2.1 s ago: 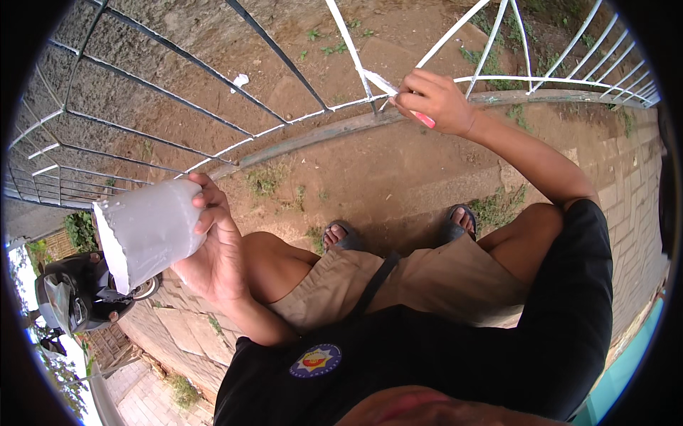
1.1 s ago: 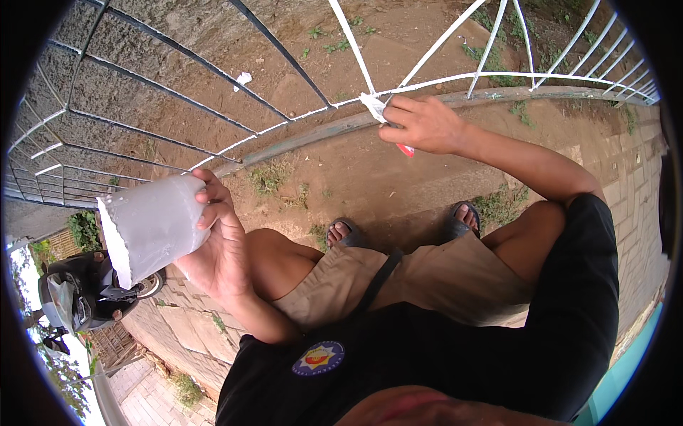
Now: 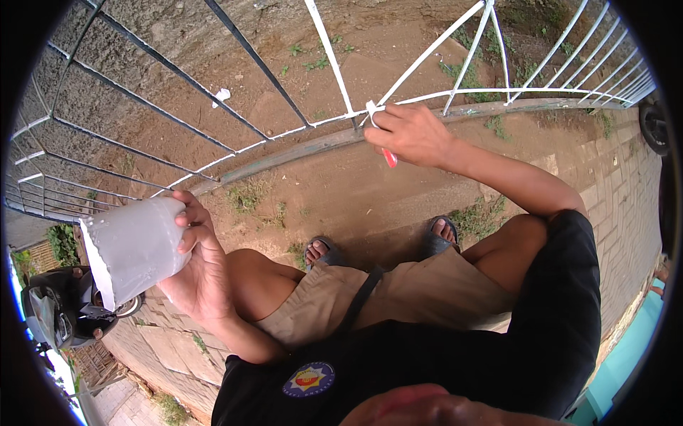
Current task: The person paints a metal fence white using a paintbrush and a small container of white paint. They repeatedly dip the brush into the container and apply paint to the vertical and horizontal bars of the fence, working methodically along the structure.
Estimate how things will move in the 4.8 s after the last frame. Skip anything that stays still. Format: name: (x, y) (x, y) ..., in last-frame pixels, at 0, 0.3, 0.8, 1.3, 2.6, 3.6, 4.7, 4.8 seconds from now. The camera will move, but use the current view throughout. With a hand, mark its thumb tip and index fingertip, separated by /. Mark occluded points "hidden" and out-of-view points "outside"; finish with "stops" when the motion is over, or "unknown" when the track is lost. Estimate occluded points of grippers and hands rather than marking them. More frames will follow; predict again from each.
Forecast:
translucent plastic paint cup: (134, 249) (129, 256) (130, 257) (131, 255) (132, 251) (132, 259) (136, 264) (136, 264)
paintbrush with red-tipped handle: (381, 132) (375, 129) (372, 135) (393, 129) (398, 127) (355, 126) stops
left hand: (140, 241)/(158, 199) (136, 244)/(153, 202) (138, 244)/(155, 202) (137, 243)/(159, 198) (141, 239)/(159, 194) (133, 249)/(151, 204) (133, 258)/(143, 218) (133, 259)/(143, 219)
right hand: (381, 144)/(373, 139) (385, 139)/(378, 136) (379, 147)/(379, 143) (404, 142)/(401, 139) (403, 139)/(401, 131) (372, 133)/(362, 129) stops

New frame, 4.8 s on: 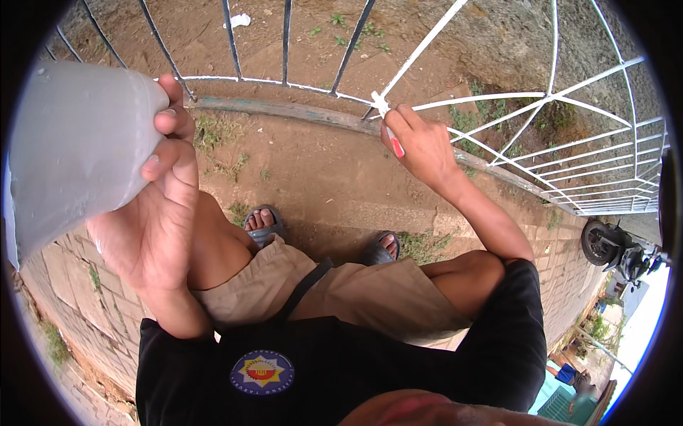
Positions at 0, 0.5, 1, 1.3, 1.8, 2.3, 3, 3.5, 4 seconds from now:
translucent plastic paint cup: (81, 151) (79, 156) (82, 153) (80, 156) (85, 150) (85, 148) (85, 149) (88, 145) (131, 76)
paintbrush with red-tipped handle: (388, 122) (387, 116) (395, 114) (393, 116) (400, 112) (409, 105) (425, 93) (416, 100) (409, 102)
left hand: (80, 142)/(127, 84) (77, 148)/(123, 87) (83, 147)/(129, 85) (82, 147)/(130, 84) (88, 140)/(136, 80) (86, 141)/(133, 79) (88, 141)/(136, 79) (86, 139)/(135, 78) (107, 99)/(174, 48)
right hand: (395, 132)/(392, 125) (390, 123)/(394, 118) (395, 129)/(400, 126) (394, 127)/(397, 123) (400, 122)/(405, 118) (406, 114)/(414, 112) (416, 103)/(426, 96) (414, 98)/(426, 95) (408, 119)/(407, 114)

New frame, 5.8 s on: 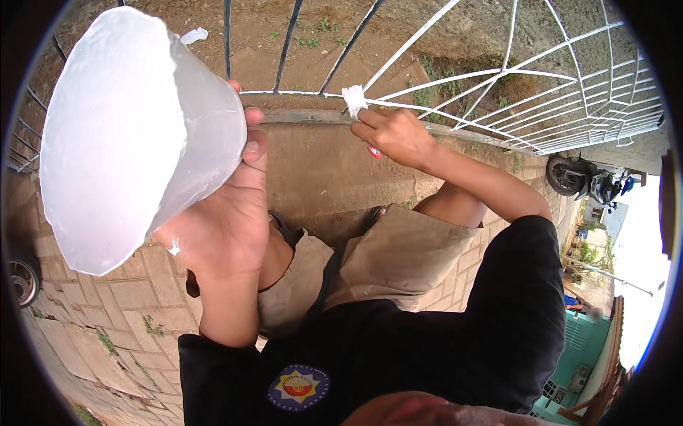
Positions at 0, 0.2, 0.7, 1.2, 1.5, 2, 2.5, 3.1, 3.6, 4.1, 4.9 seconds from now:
translucent plastic paint cup: (137, 136) (147, 120) (129, 137) (134, 161) (136, 151) (190, 110) (228, 83) (242, 57) (182, 39) (151, 19) outside
paintbrush with red-tipped handle: (362, 119) (369, 131) (366, 104) (433, 61) (477, 28) (532, 14) (611, 53) hidden (614, 36) hidden hidden
left hand: (122, 156)/(181, 83) (128, 143)/(191, 79) (122, 156)/(173, 88) (135, 152)/(172, 93) (132, 147)/(174, 90) (167, 118)/(223, 74) (190, 98)/(254, 62) (299, 96)/(262, 51) (187, 55)/(225, 33) (130, 45)/(199, 17) outside
right hand: (371, 135)/(364, 128) (373, 141)/(364, 136) (374, 123)/(364, 117) (434, 70)/(438, 65) (471, 39)/(480, 44) (524, 10)/(538, 18) (605, 34)/(609, 49) unknown

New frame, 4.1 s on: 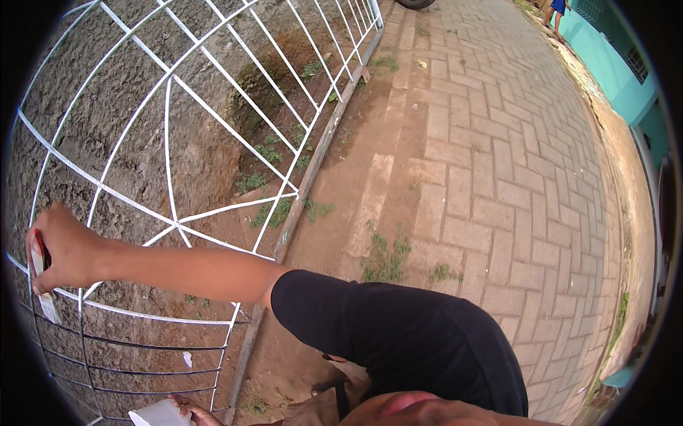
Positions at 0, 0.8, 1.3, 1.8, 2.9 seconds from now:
translucent plastic paint cup: (161, 415) (126, 370) (142, 355) (168, 352) (186, 361)
paintbrush with red-tipped handle: (42, 275) hidden (51, 277) (107, 358) (164, 391)
left hand: (169, 423)/(165, 400) (136, 382)/(127, 357) (154, 376)/(142, 350) (180, 384)/(163, 355) (195, 391)/(181, 369)

